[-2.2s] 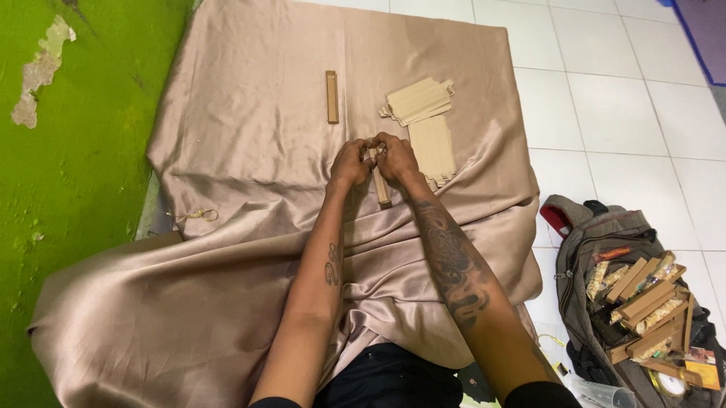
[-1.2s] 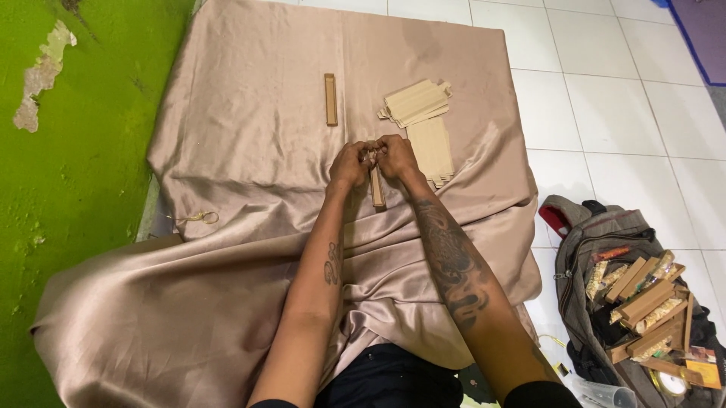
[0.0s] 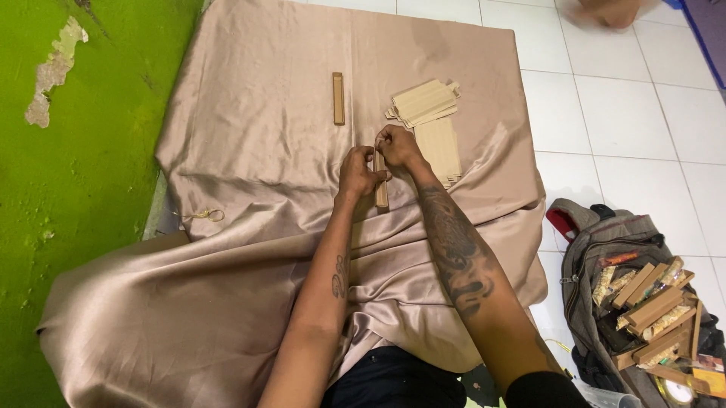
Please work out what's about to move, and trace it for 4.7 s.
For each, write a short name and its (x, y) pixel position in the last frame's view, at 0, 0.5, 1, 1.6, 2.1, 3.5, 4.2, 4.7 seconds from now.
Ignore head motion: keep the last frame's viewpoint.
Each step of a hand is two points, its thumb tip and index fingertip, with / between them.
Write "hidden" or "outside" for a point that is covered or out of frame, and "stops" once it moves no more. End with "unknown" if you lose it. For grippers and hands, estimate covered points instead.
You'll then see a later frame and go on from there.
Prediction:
narrow folded brown cardboard box: (381, 181) (379, 183) (378, 180) (377, 158) (365, 155) (364, 155) (364, 156) (375, 139)
left hand: (385, 177)/(373, 152) (382, 175)/(373, 159) (387, 175)/(378, 158) (355, 165)/(357, 150) (339, 160)/(341, 155) (339, 165)/(344, 157) (340, 158)/(345, 153) (338, 153)/(316, 125)
right hand: (379, 146)/(374, 142) (381, 153)/(375, 151) (389, 147)/(385, 152) (403, 156)/(401, 147) (392, 162)/(388, 153) (393, 161)/(388, 157) stops

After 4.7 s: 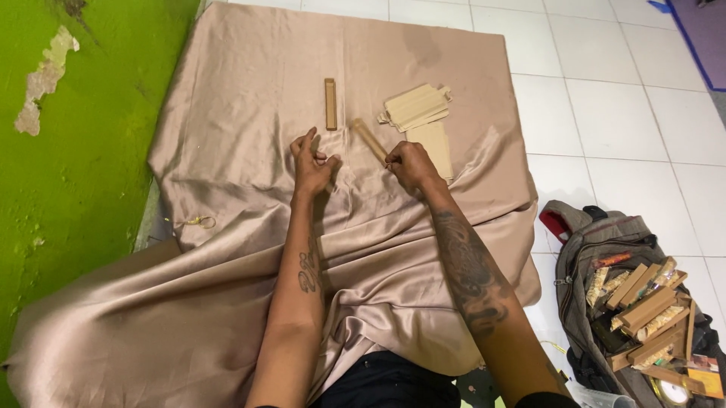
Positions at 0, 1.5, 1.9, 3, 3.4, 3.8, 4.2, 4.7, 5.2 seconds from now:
narrow folded brown cardboard box: (372, 143) (336, 107) stops
stack of flat cardboard blanks: hidden (434, 112) (437, 126) (451, 141) (449, 149) stops
single tan cardboard box blank: hidden hidden hidden hidden (455, 149) (399, 135) (378, 151) (379, 161) (378, 159)
left hand: (335, 157)/(313, 130) (341, 163)/(332, 149) (341, 163)/(332, 150) (342, 163)/(333, 150) (342, 162)/(332, 149) (337, 160)/(329, 149) (364, 167)/(370, 148) (366, 168)/(364, 168) (375, 182)/(371, 171)
right hand: (391, 166)/(388, 165) (413, 158)/(422, 139) (428, 163)/(429, 157) (434, 161)/(449, 150) (438, 165)/(452, 157) (424, 148)/(423, 153) (390, 172)/(388, 167) (398, 168)/(397, 164) (378, 185)/(372, 170)

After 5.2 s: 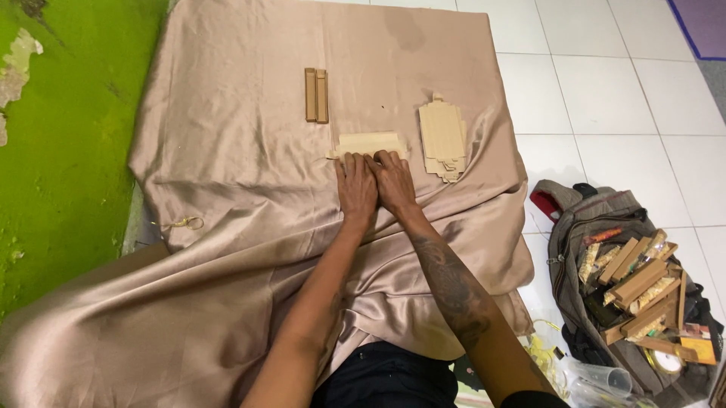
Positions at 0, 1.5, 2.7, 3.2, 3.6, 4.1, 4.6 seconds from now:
right hand: (371, 173)/(364, 159) (381, 161)/(377, 158) (376, 167)/(371, 152) (377, 169)/(370, 158) (377, 172)/(367, 159) (376, 169)/(371, 158) (383, 167)/(386, 158)

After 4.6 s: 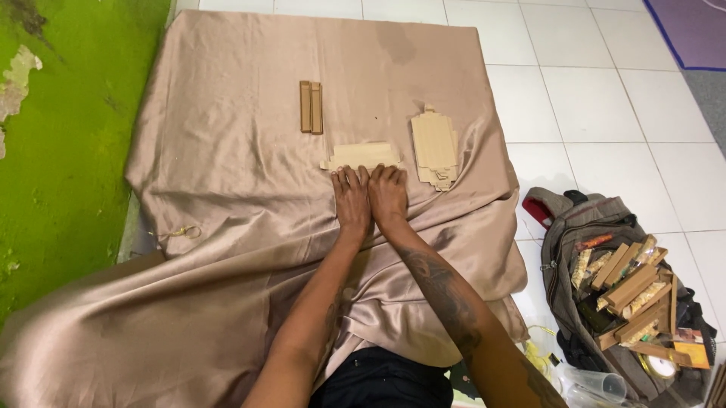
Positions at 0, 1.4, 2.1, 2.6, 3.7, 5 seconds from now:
left hand: (360, 185)/(360, 168) (360, 185)/(356, 167) (354, 183)/(347, 169) (358, 182)/(357, 166) (353, 181)/(346, 170) (358, 161)/(363, 144)

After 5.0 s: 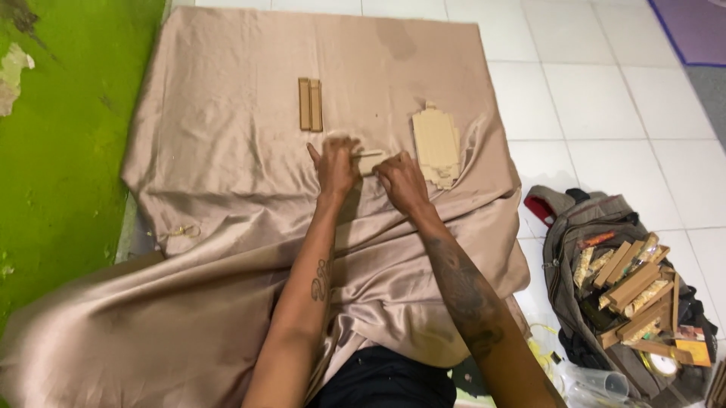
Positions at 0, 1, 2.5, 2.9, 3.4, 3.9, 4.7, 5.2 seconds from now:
single tan cardboard box blank: (369, 162) (352, 159) stops
left hand: (353, 161)/(358, 144) (347, 173)/(341, 168) (350, 169)/(347, 169) (351, 179)/(344, 163) (360, 182)/(350, 162) (340, 174)/(334, 168) (330, 161)/(337, 161) (333, 157)/(337, 157)
right hand: (377, 176)/(373, 173) (355, 179)/(353, 166) (358, 169)/(359, 169) (358, 172)/(352, 162) (361, 183)/(365, 164) (361, 180)/(361, 162) (370, 167)/(368, 165) (373, 160)/(369, 157)

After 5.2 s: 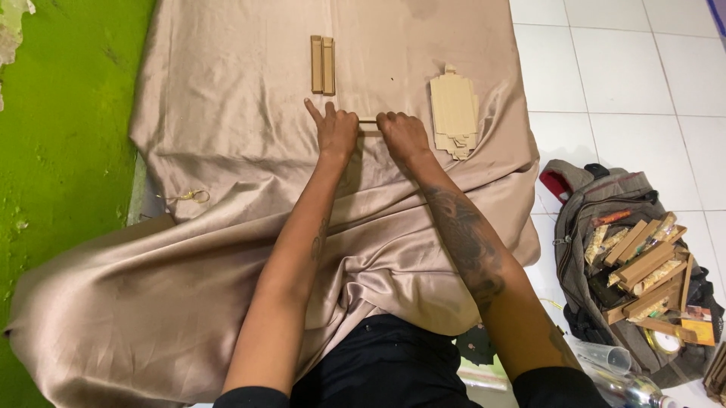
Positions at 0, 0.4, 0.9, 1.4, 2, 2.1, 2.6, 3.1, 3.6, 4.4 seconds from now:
left hand: (347, 127)/(350, 128) (354, 125)/(357, 129) (361, 139)/(352, 122) (357, 137)/(349, 120) (362, 126)/(361, 128) (362, 106)/(362, 108) (354, 114)/(356, 114) (352, 113)/(356, 117) (353, 121)/(356, 121) (359, 132)/(365, 112)
right hand: (389, 132)/(384, 129) (380, 132)/(378, 133) (378, 138)/(377, 119) (375, 124)/(378, 112) (375, 123)/(374, 125) (376, 126)/(376, 128) (381, 122)/(374, 115) (382, 119)/(383, 122) (378, 132)/(381, 134) (368, 137)/(370, 114)

